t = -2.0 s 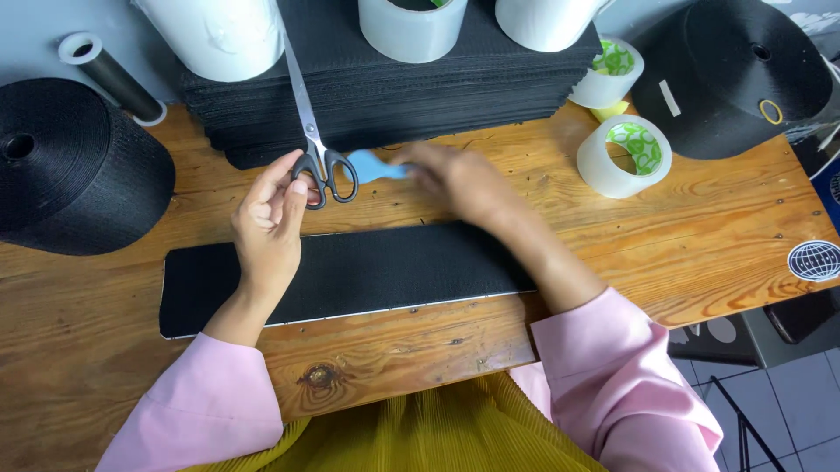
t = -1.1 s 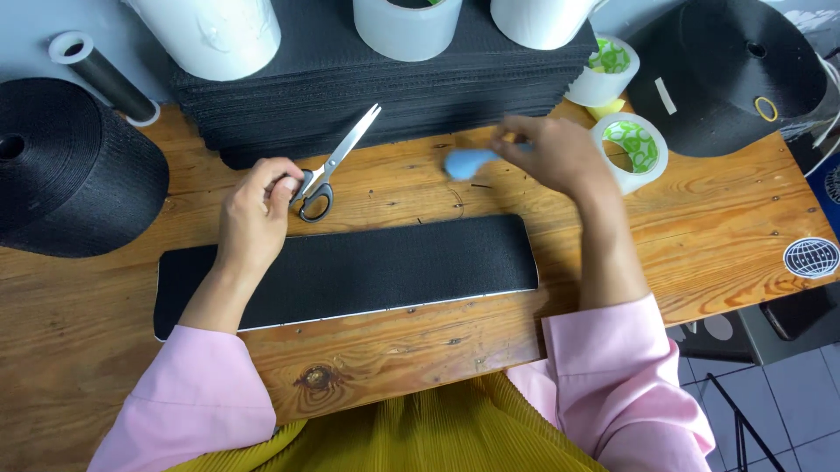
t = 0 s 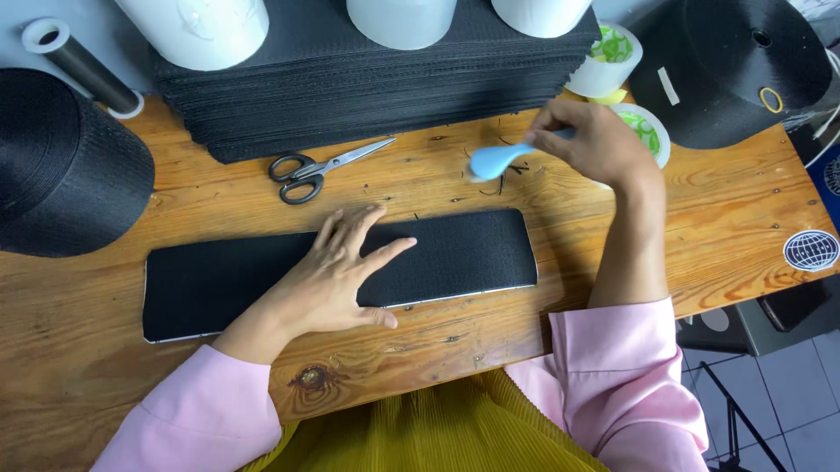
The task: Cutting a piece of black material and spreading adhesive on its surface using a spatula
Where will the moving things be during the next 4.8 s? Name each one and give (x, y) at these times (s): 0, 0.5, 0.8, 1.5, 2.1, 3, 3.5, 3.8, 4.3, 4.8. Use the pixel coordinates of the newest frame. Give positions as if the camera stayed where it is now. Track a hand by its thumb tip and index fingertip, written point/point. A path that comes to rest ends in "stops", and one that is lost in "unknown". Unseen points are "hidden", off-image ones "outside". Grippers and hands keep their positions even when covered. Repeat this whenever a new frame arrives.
light blue brush: (508, 153) (526, 137) (425, 204) (487, 138) (500, 139) (540, 104) (402, 175) (407, 165) (517, 107) (564, 94)
black fabric strip with white edge: (343, 270) (336, 266) (336, 271) (334, 272) (333, 271) (315, 267) stops
left hand: (404, 326)/(409, 239) (386, 307)/(404, 239) (387, 313)/(403, 245) (384, 315)/(404, 251) (383, 315)/(405, 251) (361, 314)/(389, 249) (358, 321)/(380, 252) (358, 320)/(380, 251) (360, 315)/(387, 250) (361, 315)/(388, 251)
right hand: (528, 140)/(527, 138) (551, 122)/(554, 123) (439, 188)/(436, 181) (505, 125)/(515, 124) (519, 130)/(528, 130) (578, 118)/(580, 105) (437, 163)/(430, 154) (440, 160)/(435, 151) (572, 85)/(562, 92) (630, 73)/(613, 80)

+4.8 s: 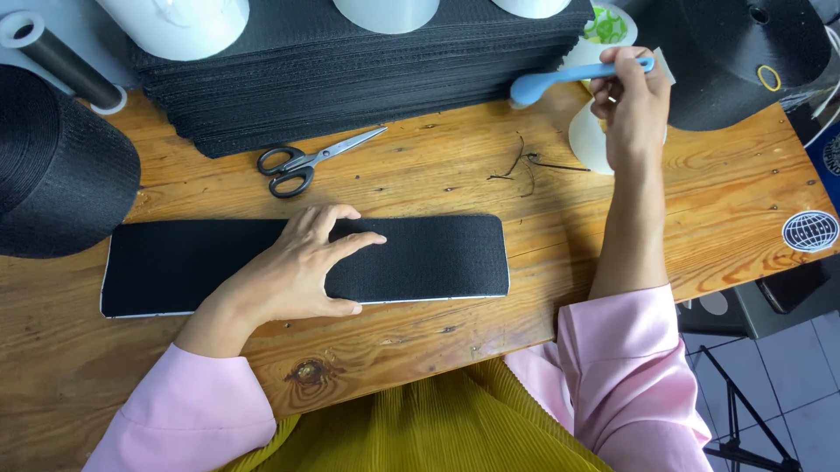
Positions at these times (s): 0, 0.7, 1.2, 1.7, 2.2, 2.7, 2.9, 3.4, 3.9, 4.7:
light blue brush: (556, 77) (555, 104) (539, 93) (512, 110) (557, 97) (527, 110) (520, 114) (526, 139) (490, 167) (540, 102)
right hand: (624, 53)/(607, 60) (607, 73)/(590, 84) (584, 72)/(582, 78) (550, 109)/(554, 114) (587, 101)/(605, 106) (536, 169)/(559, 150) (530, 163)/(546, 155) (552, 151)/(562, 167) (513, 153)/(523, 173) (567, 97)/(574, 104)

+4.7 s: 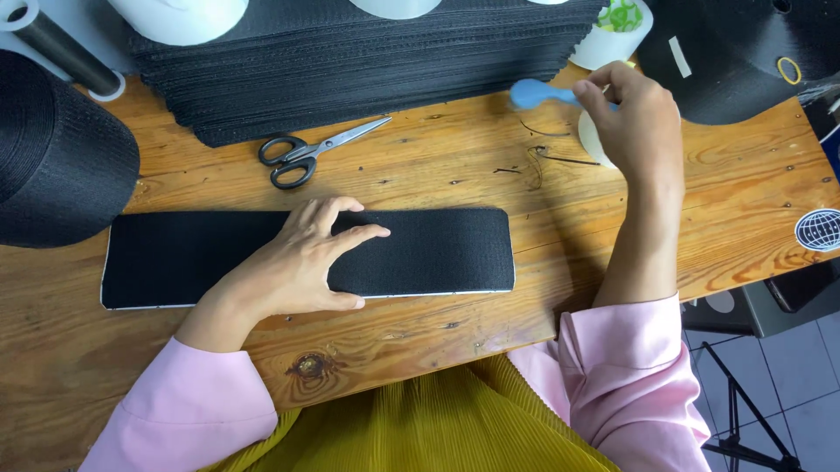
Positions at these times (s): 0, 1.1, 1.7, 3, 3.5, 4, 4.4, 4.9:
light blue brush: (551, 93) (585, 92) (547, 139) (552, 166) (482, 131) (457, 128) (488, 115) (471, 146)
black fabric strip with white edge: (310, 256) (311, 255) (308, 254) (308, 254) (315, 252) (326, 249) (299, 255) (299, 250)
left hand: (358, 303)/(384, 235) (356, 301)/(385, 234) (354, 299)/(381, 232) (358, 305)/(374, 232) (367, 299)/(379, 227) (379, 291)/(385, 220) (350, 301)/(360, 219) (444, 284)/(452, 214)
right hand: (579, 88)/(587, 95) (671, 33)/(630, 70) (589, 68)/(571, 105) (567, 100)/(559, 129) (541, 103)/(523, 97) (504, 128)/(482, 121) (541, 111)/(514, 93) (495, 138)/(485, 147)

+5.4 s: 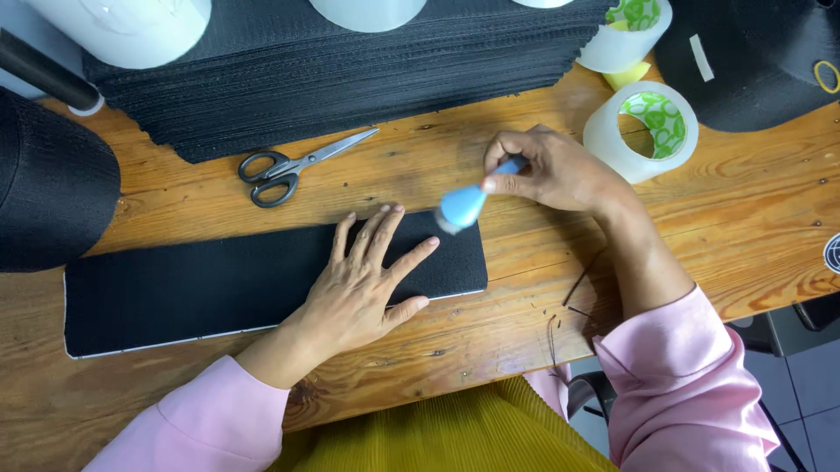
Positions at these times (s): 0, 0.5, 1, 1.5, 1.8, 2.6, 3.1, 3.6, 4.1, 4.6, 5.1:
light blue brush: (476, 194) (480, 188) (491, 244) (483, 194) (475, 204) (495, 236) (484, 241) (472, 177) (480, 194) (474, 209) (478, 179)
left hand: (426, 301)/(436, 240) (422, 296)/(435, 237) (424, 296)/(435, 238) (415, 293)/(435, 238) (417, 290)/(417, 234) stops
right hand: (481, 188)/(494, 180) (486, 187)/(506, 167) (495, 236)/(512, 227) (514, 182)/(503, 178) (510, 195)/(493, 188) (521, 227)/(506, 229) (510, 229)/(492, 230) (505, 174)/(487, 168) (510, 156)/(504, 151) (489, 160)/(483, 177) (506, 133)/(493, 149)

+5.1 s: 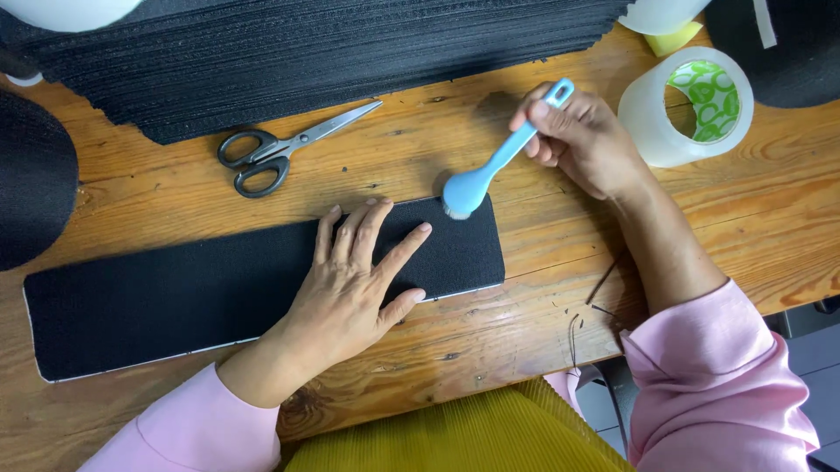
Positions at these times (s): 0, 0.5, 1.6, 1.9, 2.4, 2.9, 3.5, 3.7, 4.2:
light blue brush: (496, 164) (492, 174) (487, 194) (491, 226) (491, 211) (490, 178) (502, 165) (503, 226) (513, 224)
right hand: (532, 110)/(515, 127) (525, 118)/(509, 138) (516, 149)/(501, 165) (504, 175)/(490, 200) (512, 158)/(498, 177) (521, 125)/(503, 144) (532, 109)/(513, 130) (510, 177)/(501, 199) (521, 170)/(510, 198)

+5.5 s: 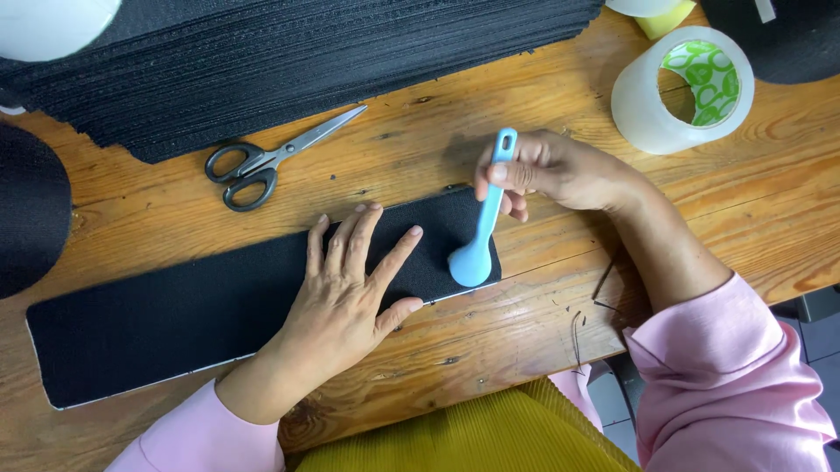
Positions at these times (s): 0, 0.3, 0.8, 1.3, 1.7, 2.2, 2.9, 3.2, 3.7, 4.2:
light blue brush: (484, 226) (485, 136) (477, 143) (476, 148) (487, 208) (475, 246) (453, 201) (459, 225) (462, 213) (462, 171)
left hand: (421, 300)/(418, 229) (421, 300)/(416, 228) (421, 299)/(417, 228) (421, 299)/(417, 227) (420, 301)/(417, 229) (420, 301)/(417, 228) (423, 299)/(397, 212) stops
right hand: (493, 176)/(482, 199) (529, 86)/(504, 105) (516, 93)/(495, 114) (512, 102)/(493, 121) (496, 151)/(487, 173) (479, 203)/(471, 223) (478, 156)/(465, 174) (474, 178)/(464, 198) (484, 164)/(470, 182) (496, 124)/(478, 140)

